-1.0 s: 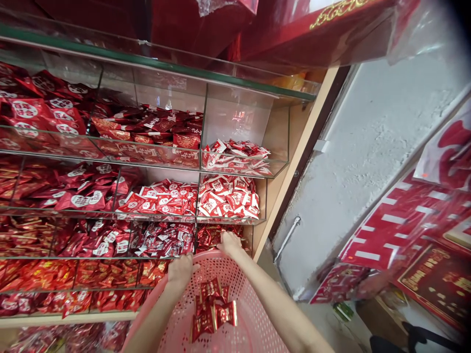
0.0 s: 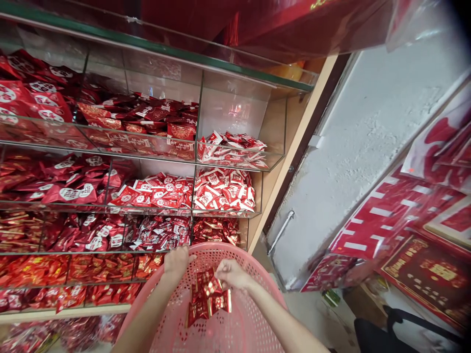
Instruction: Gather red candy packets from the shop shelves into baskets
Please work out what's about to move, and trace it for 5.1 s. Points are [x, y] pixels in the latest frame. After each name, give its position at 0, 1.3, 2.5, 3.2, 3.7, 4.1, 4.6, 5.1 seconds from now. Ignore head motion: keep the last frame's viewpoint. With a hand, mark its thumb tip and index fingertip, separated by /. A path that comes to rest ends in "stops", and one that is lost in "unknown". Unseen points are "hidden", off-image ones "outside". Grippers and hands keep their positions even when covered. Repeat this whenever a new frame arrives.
red and gold candy packet: hidden hidden hidden hidden hidden [208, 228] [216, 271] [217, 274]
right hand: [214, 273]/[220, 274] [220, 234]/[222, 239] [228, 275]/[230, 275] [229, 254]/[230, 259] [200, 237]/[198, 236] [213, 229]/[212, 232] [219, 263]/[224, 265] [227, 264]/[228, 270]

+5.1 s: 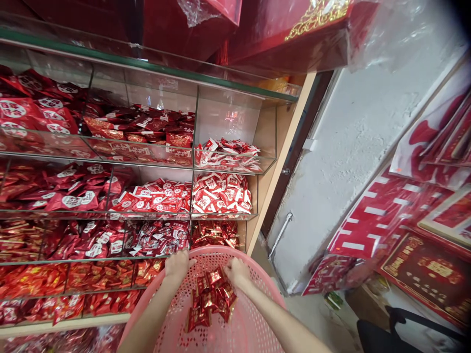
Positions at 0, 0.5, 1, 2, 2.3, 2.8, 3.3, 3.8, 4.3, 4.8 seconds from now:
red and gold candy packet: hidden hidden hidden hidden hidden hidden [212, 236] [220, 275] hidden hidden
right hand: [226, 267]/[227, 273] [209, 242]/[217, 232] [209, 244]/[214, 235] [215, 244]/[213, 237] [213, 242]/[211, 234] [213, 245]/[210, 235] [216, 241]/[214, 232] [223, 283]/[215, 268] [226, 304]/[219, 288] [212, 242]/[208, 236]

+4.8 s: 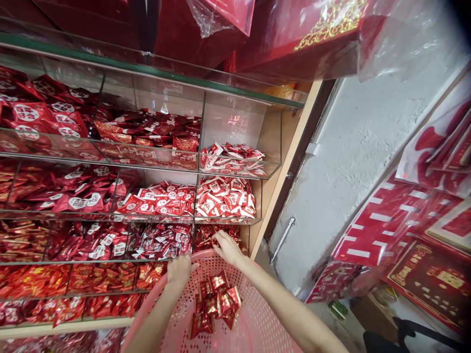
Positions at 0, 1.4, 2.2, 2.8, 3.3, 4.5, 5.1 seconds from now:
red and gold candy packet: [210, 240] [189, 311] hidden hidden hidden hidden hidden
red and gold candy packet: hidden hidden hidden [201, 237] [211, 262] hidden hidden
right hand: [215, 246]/[211, 239] [191, 301]/[189, 299] [206, 269]/[203, 273] [205, 234]/[205, 240] [215, 256]/[214, 256] [209, 242]/[212, 244] [202, 242]/[205, 244]

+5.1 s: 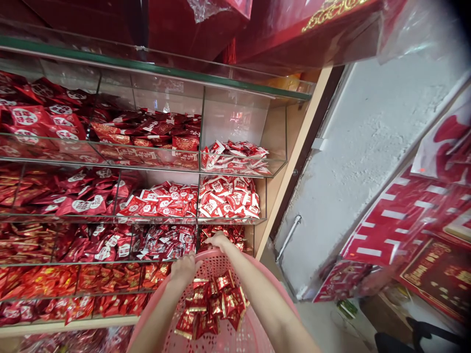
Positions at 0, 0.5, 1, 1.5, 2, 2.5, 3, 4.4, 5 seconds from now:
red and gold candy packet: [207, 236] [213, 239] [209, 288] hidden hidden hidden hidden hidden hidden
right hand: [206, 243]/[209, 244] [219, 236]/[221, 238] [208, 280]/[207, 280] [209, 271]/[207, 272] [217, 249]/[216, 250] [244, 233]/[238, 227] [230, 249]/[229, 244] unknown

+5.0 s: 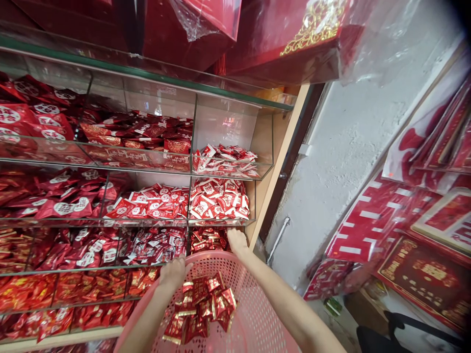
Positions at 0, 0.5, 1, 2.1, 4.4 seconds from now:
pink plastic basket: [202, 318] [206, 322] [203, 324] [203, 318] [209, 327]
red and gold candy packet: hidden [217, 260] [211, 276] hidden hidden
red and gold candy packet: hidden hidden hidden [218, 237] [226, 284]
right hand: [231, 237]/[228, 234] [227, 255]/[224, 257] [217, 266]/[217, 267] [222, 238]/[224, 236] [241, 277]/[236, 282]

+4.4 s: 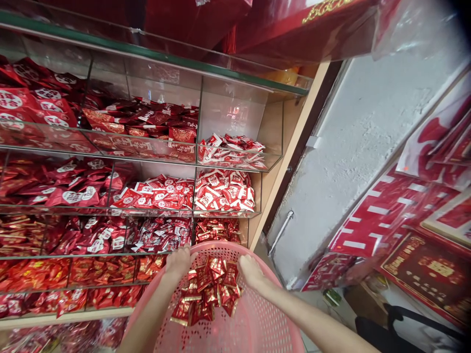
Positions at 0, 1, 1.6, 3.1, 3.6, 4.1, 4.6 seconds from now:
red and gold candy packet: hidden hidden hidden hidden hidden [219, 232] [215, 274]
right hand: [245, 268]/[240, 271] [207, 239]/[209, 235] [215, 227]/[216, 231] [223, 230]/[222, 227] [223, 223]/[218, 223] [224, 226]/[222, 230] [221, 267]/[224, 267]

